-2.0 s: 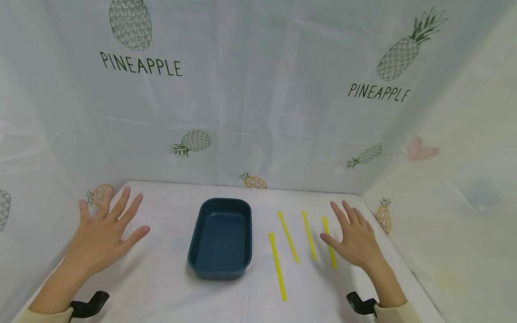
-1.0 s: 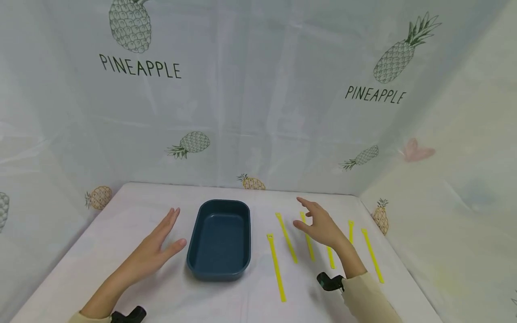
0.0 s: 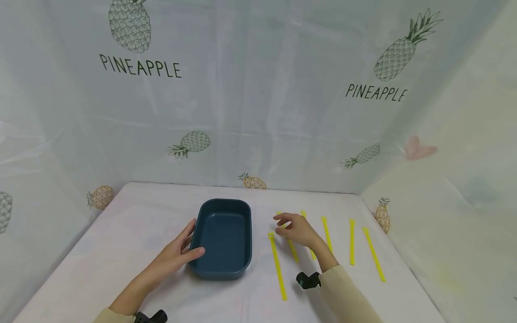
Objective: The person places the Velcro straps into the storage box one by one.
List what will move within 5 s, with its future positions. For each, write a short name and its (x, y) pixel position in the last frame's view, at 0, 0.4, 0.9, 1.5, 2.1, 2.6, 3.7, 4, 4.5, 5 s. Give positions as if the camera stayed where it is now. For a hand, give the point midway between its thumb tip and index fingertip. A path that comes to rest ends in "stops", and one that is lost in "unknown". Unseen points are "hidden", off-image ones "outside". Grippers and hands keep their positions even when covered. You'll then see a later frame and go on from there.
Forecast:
yellow Velcro strap: (278, 266) (278, 266) (278, 266) (278, 266) (278, 266) (278, 265) (277, 260) (274, 250) (263, 233) (242, 221)
right hand: (276, 228) (275, 232) (273, 237) (274, 240) (275, 237) (274, 238) (272, 233) (271, 224) (261, 204) (245, 194)

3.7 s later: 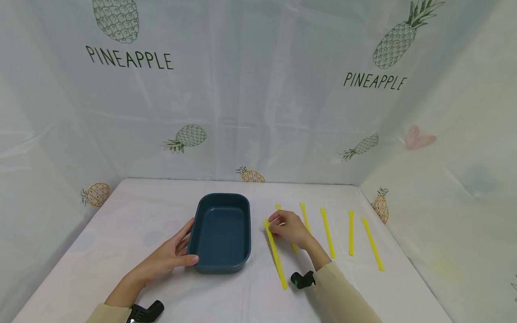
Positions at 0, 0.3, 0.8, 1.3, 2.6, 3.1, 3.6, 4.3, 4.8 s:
yellow Velcro strap: (275, 254) (273, 244) (261, 228) (240, 216) (216, 232) (212, 234) stops
right hand: (270, 227) (269, 218) (258, 199) (242, 189) (219, 210) (214, 213) (216, 218) (218, 212) (269, 202)

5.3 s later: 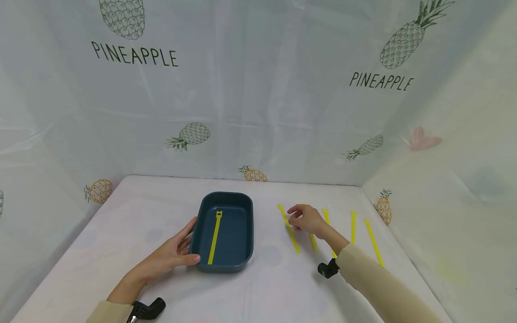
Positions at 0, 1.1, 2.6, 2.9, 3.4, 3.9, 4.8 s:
yellow Velcro strap: (289, 229) (290, 228) (290, 228) (289, 227) (286, 226) (279, 223) (255, 211)
right hand: (291, 221) (291, 226) (290, 223) (289, 223) (286, 221) (279, 216) (254, 202)

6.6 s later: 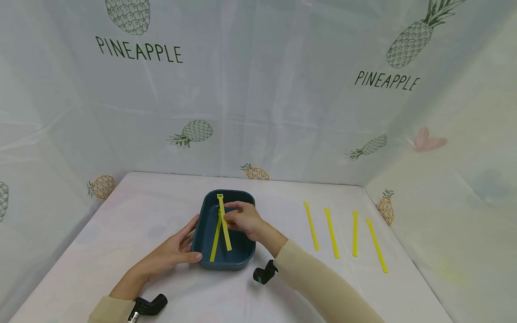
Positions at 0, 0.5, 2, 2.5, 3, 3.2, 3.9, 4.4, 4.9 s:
yellow Velcro strap: (224, 222) (221, 225) (219, 233) stops
right hand: (223, 213) (220, 216) (217, 225) (218, 226) (223, 217) (236, 209) (298, 197) (315, 208) (313, 218)

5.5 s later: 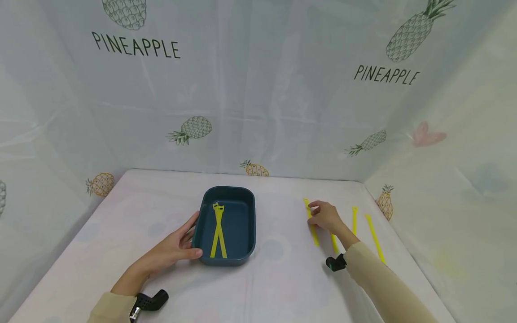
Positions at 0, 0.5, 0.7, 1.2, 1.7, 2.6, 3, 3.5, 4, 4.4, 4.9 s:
yellow Velcro strap: (311, 222) (312, 221) (313, 221) (312, 221) (312, 221) (303, 217) (293, 214) (279, 209) (260, 204) (250, 207) (240, 209)
right hand: (312, 217) (313, 219) (313, 218) (312, 216) (312, 215) (303, 209) (293, 205) (278, 199) (259, 196) (248, 198) (238, 200)

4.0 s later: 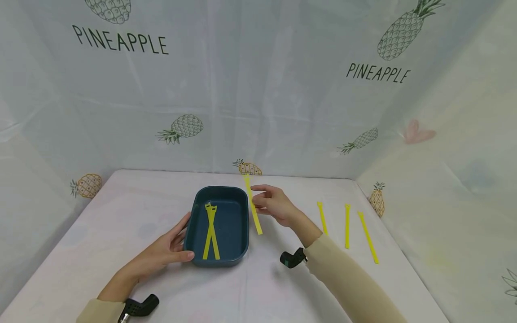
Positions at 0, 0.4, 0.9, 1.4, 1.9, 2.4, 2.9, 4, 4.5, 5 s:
yellow Velcro strap: (253, 205) (242, 207) (233, 210) (222, 216) (217, 219) (214, 223) (211, 229) (212, 233) stops
right hand: (252, 195) (240, 198) (230, 201) (220, 206) (214, 210) (211, 213) (208, 221) (208, 225) (210, 221) (230, 206)

